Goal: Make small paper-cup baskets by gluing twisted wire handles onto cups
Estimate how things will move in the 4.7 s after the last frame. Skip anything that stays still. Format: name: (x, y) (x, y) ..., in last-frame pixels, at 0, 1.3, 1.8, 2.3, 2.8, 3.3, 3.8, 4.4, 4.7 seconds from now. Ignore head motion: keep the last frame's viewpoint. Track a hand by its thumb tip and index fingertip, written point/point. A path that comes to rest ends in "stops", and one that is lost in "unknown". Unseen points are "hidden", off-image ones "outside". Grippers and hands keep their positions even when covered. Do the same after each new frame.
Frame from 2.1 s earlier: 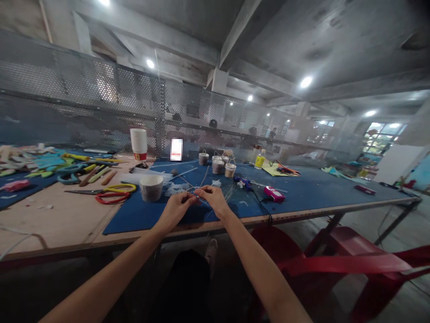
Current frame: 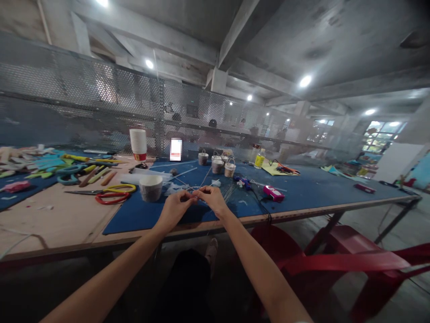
left hand: (196, 197)/(196, 200) (194, 195)/(195, 200) (195, 196)/(195, 200) (194, 193)/(195, 198) (196, 195)/(197, 199) (196, 196)/(197, 199) (196, 196)/(198, 200) (193, 187)/(192, 189) (191, 185)/(192, 186)

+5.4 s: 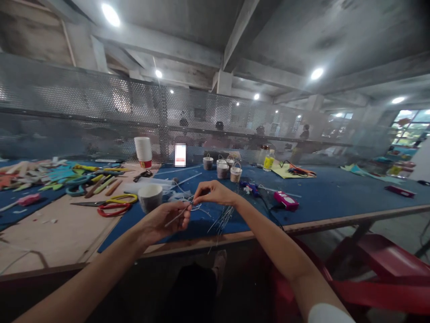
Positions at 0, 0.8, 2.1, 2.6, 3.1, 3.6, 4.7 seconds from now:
twisted wire handle: (189, 205) (196, 193) (197, 187) stops
left hand: (190, 205)/(190, 208) (200, 203)/(196, 207) (201, 190)/(199, 195) (200, 189)/(200, 193) (201, 190)/(199, 194) (201, 191)/(197, 194) (199, 189)/(199, 190)
right hand: (195, 204)/(196, 201) (198, 187)/(196, 190) (200, 181)/(197, 184) (200, 182)/(197, 184) stops

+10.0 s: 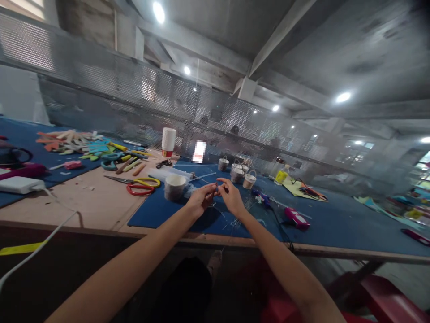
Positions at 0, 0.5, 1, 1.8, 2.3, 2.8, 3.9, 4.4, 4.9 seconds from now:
red and yellow handled scissors: (136, 184) (136, 184) (130, 184) (197, 178) (232, 218) (231, 216) (235, 214) (245, 211) (241, 214)
right hand: (220, 186)/(217, 180) (166, 193)/(162, 191) (135, 189)/(136, 188) (196, 187)/(186, 191) (230, 223)/(222, 224) (229, 220)/(220, 223) (236, 220)/(225, 221) (243, 216)/(233, 219) (237, 219)/(228, 222)

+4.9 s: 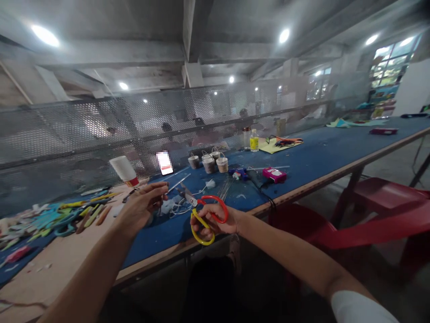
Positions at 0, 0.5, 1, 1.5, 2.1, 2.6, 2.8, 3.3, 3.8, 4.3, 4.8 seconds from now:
red and yellow handled scissors: (200, 208) (190, 211) (184, 203) (186, 201) (219, 201) (223, 185) (202, 185) (190, 180) (188, 183) stops
twisted wire handle: (167, 188) (165, 185) (160, 187) (160, 189) (171, 196) (180, 205) (180, 212) (172, 217) (157, 215) (165, 215) (174, 219)
left hand: (168, 189)/(167, 184) (166, 185)/(166, 180) (163, 187)/(161, 183) (163, 191)/(160, 186) (173, 198)/(172, 193) (180, 207)/(180, 202) (177, 214)/(179, 210) (171, 220)/(174, 216) (160, 223)/(161, 215) (165, 224)/(165, 216) (168, 227)/(177, 232)
right hand: (199, 214)/(193, 222) (191, 219)/(180, 225) (182, 212)/(176, 213) (180, 211)/(186, 212) (211, 205)/(221, 202) (218, 186)/(228, 186) (198, 185)/(207, 182) (191, 178)/(194, 174) (158, 217)/(158, 220) (165, 217)/(169, 219) (175, 212)/(176, 212)

